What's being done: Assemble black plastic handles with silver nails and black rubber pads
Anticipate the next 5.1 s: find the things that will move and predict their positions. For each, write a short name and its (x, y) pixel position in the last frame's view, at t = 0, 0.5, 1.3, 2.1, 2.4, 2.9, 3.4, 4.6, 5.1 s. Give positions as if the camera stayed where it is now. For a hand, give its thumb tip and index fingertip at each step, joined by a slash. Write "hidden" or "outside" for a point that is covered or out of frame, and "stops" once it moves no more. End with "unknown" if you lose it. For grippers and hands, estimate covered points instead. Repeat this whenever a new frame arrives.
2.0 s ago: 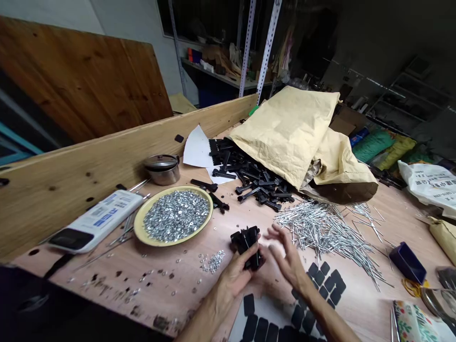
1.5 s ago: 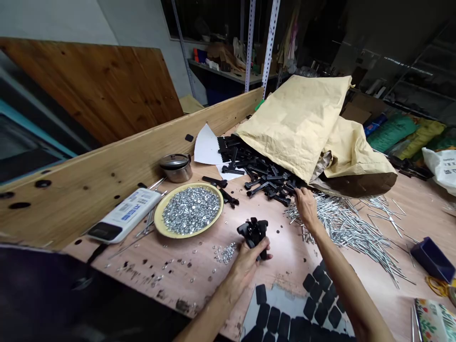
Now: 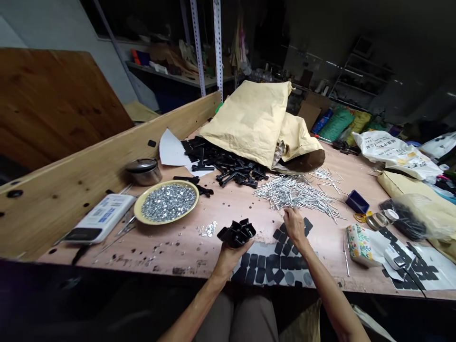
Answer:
bunch of black plastic handles: (237, 234) (240, 233) (246, 232) (249, 225) (255, 230) (249, 229) (248, 219) (241, 215) (253, 223)
silver nail: hidden hidden (288, 207) (279, 192) (269, 212) hidden hidden hidden hidden
silver nail: hidden hidden hidden hidden hidden (270, 201) (270, 191) hidden hidden
silver nail: hidden hidden hidden hidden hidden hidden hidden (256, 197) (261, 213)
right hand: (287, 212)/(283, 212) (291, 232)/(291, 224) (288, 207)/(285, 208) (279, 189)/(280, 184) (275, 204)/(277, 200) (269, 202)/(267, 203) (271, 189)/(274, 181) (259, 197)/(257, 201) (270, 203)/(273, 202)

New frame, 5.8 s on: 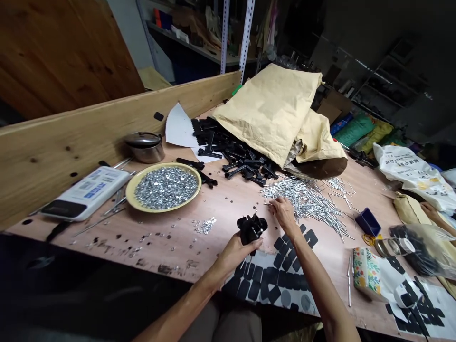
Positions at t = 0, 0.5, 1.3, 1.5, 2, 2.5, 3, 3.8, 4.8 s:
bunch of black plastic handles: (252, 229) (254, 227) (270, 239) (269, 239) (272, 229) (276, 219) (276, 219) (254, 212) (264, 222)
silver nail: (269, 202) (272, 203) (280, 239) (282, 234) hidden hidden hidden hidden hidden
left hand: (263, 241)/(259, 242) (256, 239)/(256, 238) (270, 258)/(273, 251) (274, 257)/(273, 254) (289, 240)/(281, 231) (281, 223)/(278, 221) (280, 227)/(277, 223) (268, 221)/(264, 222) (274, 229)/(272, 220)
right hand: (271, 205)/(268, 207) (281, 196)/(285, 188) (288, 233)/(290, 233) (289, 238)/(288, 228) (286, 230)/(279, 217) (283, 226)/(292, 212) (278, 225)/(280, 213) (292, 229)/(291, 227) (270, 231)/(266, 216)

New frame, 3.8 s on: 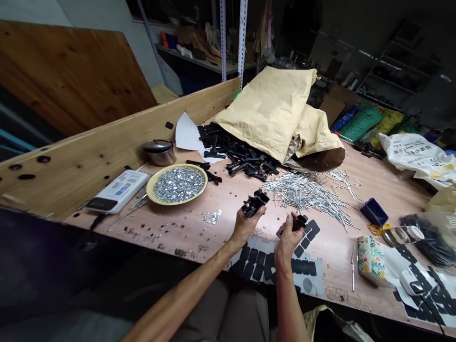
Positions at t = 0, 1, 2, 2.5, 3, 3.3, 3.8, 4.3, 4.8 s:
bunch of black plastic handles: (255, 203) (265, 212) (255, 205) (259, 209) stops
black plastic handle with nail: hidden hidden hidden (250, 205) (238, 206) (255, 220) (223, 246) (184, 278) (196, 279)
left hand: (266, 208)/(263, 210) (271, 215)/(271, 209) (270, 210)/(267, 206) (268, 206)/(263, 212) (257, 203)/(253, 211) (263, 241)/(262, 240) (224, 250)/(223, 253) (200, 243)/(209, 237) (219, 237)/(229, 229)
right hand: (289, 215)/(290, 214) (268, 216)/(265, 205) (285, 213)/(284, 212) (260, 204)/(263, 206) (253, 224)/(250, 219) (271, 235)/(267, 233) (235, 233)/(233, 220) (226, 211)/(222, 214) (236, 216)/(238, 219)

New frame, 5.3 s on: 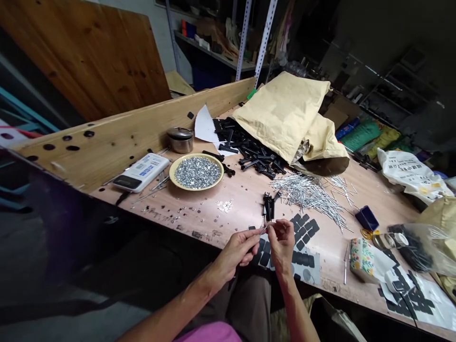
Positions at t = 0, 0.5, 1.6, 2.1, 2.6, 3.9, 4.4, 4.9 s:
black plastic handle with nail: (246, 252) (246, 256) (267, 275) (271, 315) (244, 280) (331, 261) (325, 251) (327, 251)
left hand: (264, 235)/(268, 231) (271, 244)/(274, 240) (284, 277)/(284, 274) (296, 314)/(293, 308) (272, 278)/(278, 276) (271, 244)/(267, 230) (249, 237)/(251, 225) (247, 237)/(249, 225)
right hand: (270, 227)/(275, 224) (276, 241)/(273, 234) (292, 270)/(283, 269) (305, 314)/(292, 306) (283, 271)/(277, 280) (318, 237)/(313, 238) (306, 238)/(302, 244) (311, 235)/(304, 242)

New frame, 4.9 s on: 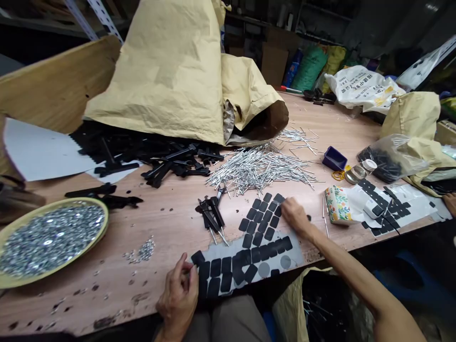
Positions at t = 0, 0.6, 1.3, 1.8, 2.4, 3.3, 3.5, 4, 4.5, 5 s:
black plastic handle with nail: (302, 217) (296, 229) hidden hidden hidden hidden hidden hidden hidden hidden
black plastic handle with nail: hidden hidden hidden (200, 221) (93, 321) (166, 283) (175, 287) (190, 295) (200, 298) (212, 296)
left hand: (191, 265)/(185, 250) (191, 265)/(188, 250) (221, 230)/(226, 231) (214, 220)/(227, 222) (104, 291)/(129, 274) (173, 265)/(201, 242) (186, 269)/(211, 245) (204, 287)/(226, 261) (217, 285)/(232, 273) (228, 284)/(242, 272)
right hand: (279, 210)/(276, 219) (273, 221)/(274, 229) (312, 277)/(307, 267) (264, 246)/(259, 237) (160, 224)/(156, 230) (187, 242)/(189, 245) (200, 250)/(199, 250) (213, 271)/(216, 270) (225, 277)/(226, 275) (240, 275)/(241, 276)

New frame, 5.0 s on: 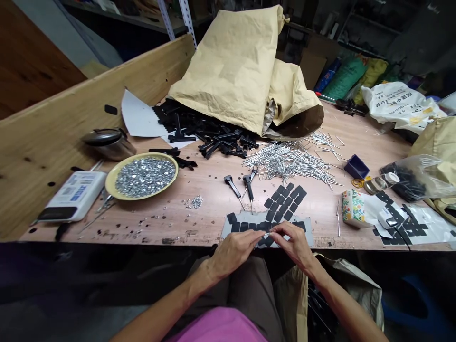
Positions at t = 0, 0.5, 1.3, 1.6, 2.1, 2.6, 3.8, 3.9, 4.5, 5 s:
black plastic handle with nail: (247, 243) (253, 243) (255, 243) (256, 240) (259, 245) (261, 243) (269, 237) stops
left hand: (259, 239)/(268, 236) (265, 240)/(273, 238) (272, 238)/(278, 237) (268, 237)/(277, 231) (276, 240)/(279, 244) (272, 240)/(281, 236) (287, 233)/(290, 228) (287, 233)/(290, 228) (287, 239)/(291, 237) (283, 240)/(288, 234)
right hand: (270, 233)/(268, 237) (274, 234)/(271, 237) (277, 232)/(273, 234) (280, 231)/(274, 231) (287, 241)/(277, 239) (283, 235)/(281, 236) (292, 226)/(285, 225) (293, 227)/(285, 225) (292, 234)/(287, 234) (291, 235)/(286, 236)

